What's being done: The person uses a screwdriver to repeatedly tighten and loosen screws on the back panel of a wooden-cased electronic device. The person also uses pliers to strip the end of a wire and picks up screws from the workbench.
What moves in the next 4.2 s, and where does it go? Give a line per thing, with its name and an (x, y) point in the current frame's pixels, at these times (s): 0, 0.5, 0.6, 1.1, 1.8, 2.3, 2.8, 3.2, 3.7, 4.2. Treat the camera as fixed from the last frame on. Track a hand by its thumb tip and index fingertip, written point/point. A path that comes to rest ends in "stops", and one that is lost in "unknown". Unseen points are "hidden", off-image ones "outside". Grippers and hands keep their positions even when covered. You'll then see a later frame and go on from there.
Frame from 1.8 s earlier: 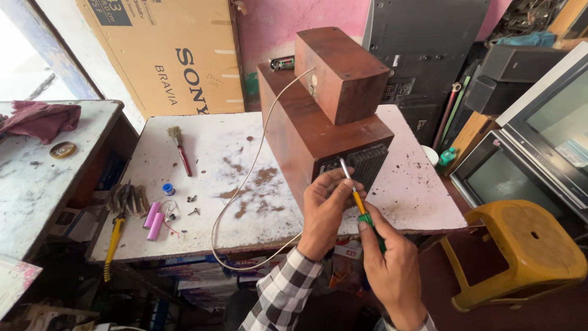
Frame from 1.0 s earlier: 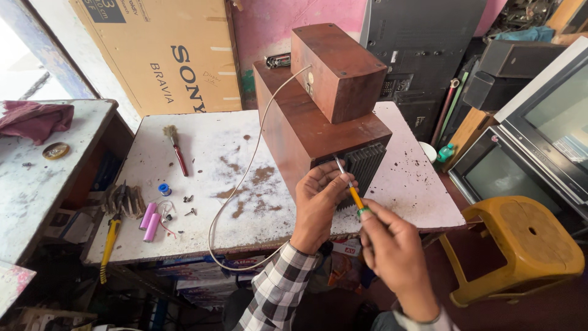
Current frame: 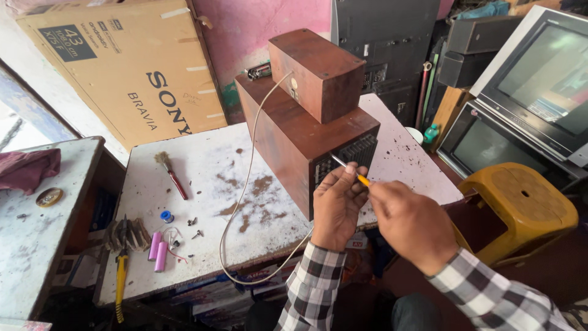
green and yellow screwdriver: (366, 182) (373, 189) (369, 193) (372, 194) (377, 201) (375, 204) (377, 201) (381, 208) hidden hidden
small metal screw: hidden hidden hidden hidden hidden hidden hidden (341, 169) (296, 209) (196, 239)
left hand: (348, 170)/(353, 168) (343, 170)/(353, 169) (345, 166)/(352, 171) (350, 169)/(357, 172) (354, 175)/(361, 174) (353, 179)/(360, 172) (351, 175)/(358, 163) (333, 161)/(341, 163) (307, 203)/(308, 202) (205, 235)/(193, 234)
right hand: (363, 206)/(366, 197) (383, 199)/(381, 195) (377, 207)/(378, 193) (385, 217)/(388, 200) (386, 223)/(385, 217) (385, 222)/(388, 203) (398, 209)/(382, 210) (393, 226)/(398, 208) (430, 213)/(428, 205) (456, 206)/(447, 200)

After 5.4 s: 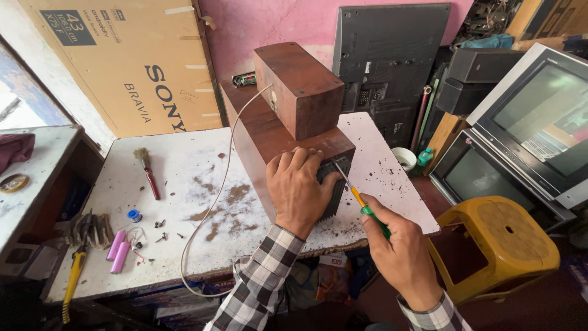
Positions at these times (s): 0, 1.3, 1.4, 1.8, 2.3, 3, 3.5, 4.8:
left hand: (338, 175)/(321, 152) (370, 200)/(367, 197) (367, 187)/(371, 191) (348, 170)/(353, 182) (351, 170)/(357, 177) (351, 173)/(358, 177) (350, 176)/(357, 178) (353, 182)/(363, 177)

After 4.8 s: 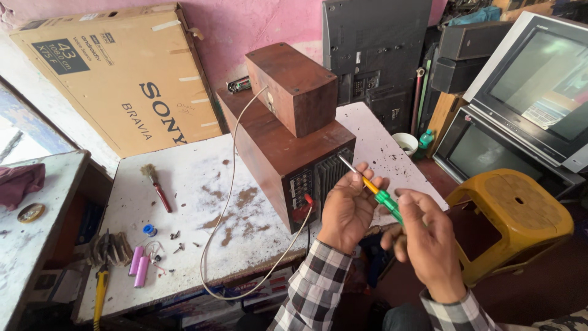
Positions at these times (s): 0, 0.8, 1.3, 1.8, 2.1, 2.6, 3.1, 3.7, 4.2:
green and yellow screwdriver: (378, 191) (403, 192) (458, 207) (445, 220) (439, 226) (322, 239) (323, 237) (325, 232) (314, 220)
left hand: (358, 170)/(366, 165) (340, 153)/(338, 155) (337, 194)/(346, 176) (174, 261)/(175, 256) (185, 247)/(183, 243) (281, 209)/(268, 170) (290, 201)/(279, 160) (288, 199)/(281, 160) (285, 197)/(278, 157)
right hand: (396, 202)/(391, 195) (410, 206)/(416, 194) (424, 222)/(431, 215) unknown

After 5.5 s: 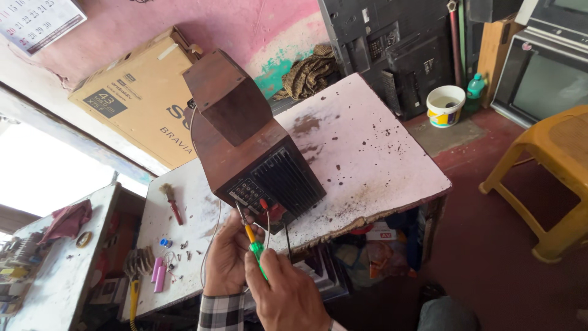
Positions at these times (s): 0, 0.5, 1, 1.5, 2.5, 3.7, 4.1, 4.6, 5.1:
green and yellow screwdriver: (254, 242) (245, 243) (249, 244) (249, 249) (341, 223) (300, 192) (298, 201) (299, 206) (306, 194)
small dark screw: hidden hidden hidden hidden hidden (212, 230) (205, 240) (198, 250) (198, 250)
left hand: (234, 214)/(244, 214) (232, 217)/(239, 215) (235, 219)/(241, 213) (239, 220)/(243, 217) (228, 207)/(229, 212) (211, 232)/(212, 236) (181, 264)/(181, 263) (237, 238)/(242, 239) (297, 178)/(302, 181)
right hand: (254, 274)/(251, 246) (244, 270)/(245, 245) (249, 273)/(243, 256) (247, 274)/(242, 255) (340, 241)/(339, 232) (301, 205)/(304, 187) (289, 207)/(297, 194) (310, 207)/(303, 210) (305, 213)/(308, 199)

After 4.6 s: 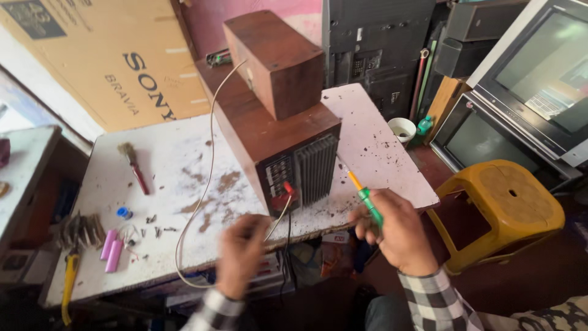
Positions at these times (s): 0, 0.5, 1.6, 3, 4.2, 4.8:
green and yellow screwdriver: (361, 188) (374, 178) (375, 179) (375, 187) (456, 198) (437, 238)
left hand: (266, 215)/(267, 216) (353, 159)/(359, 163) (360, 159)/(367, 151) (354, 163)/(357, 152) (359, 130)/(348, 114) (304, 164)/(303, 154)
right hand: (376, 191)/(364, 193) (388, 196)/(389, 182) (395, 189)/(384, 183) (382, 198)/(394, 183) (459, 211)/(469, 204) (441, 249)/(431, 241)

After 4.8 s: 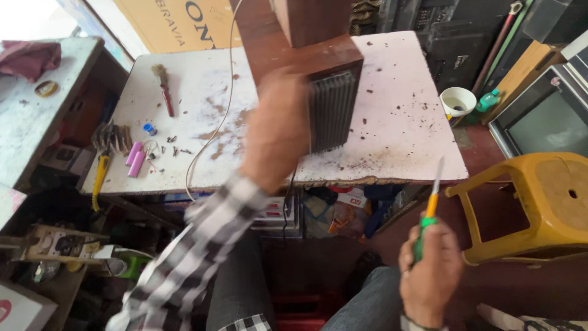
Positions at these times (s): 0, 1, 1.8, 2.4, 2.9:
green and yellow screwdriver: (430, 216) (323, 202) (317, 194) stops
left hand: (299, 106)/(298, 94) (173, 153)/(172, 147) (311, 180)/(305, 173) (313, 178)/(303, 168) (311, 178)/(302, 169)
right hand: (431, 227)/(423, 218) (323, 208)/(326, 196) (321, 202)/(320, 188) (319, 199)/(311, 189) (316, 198)/(311, 186)

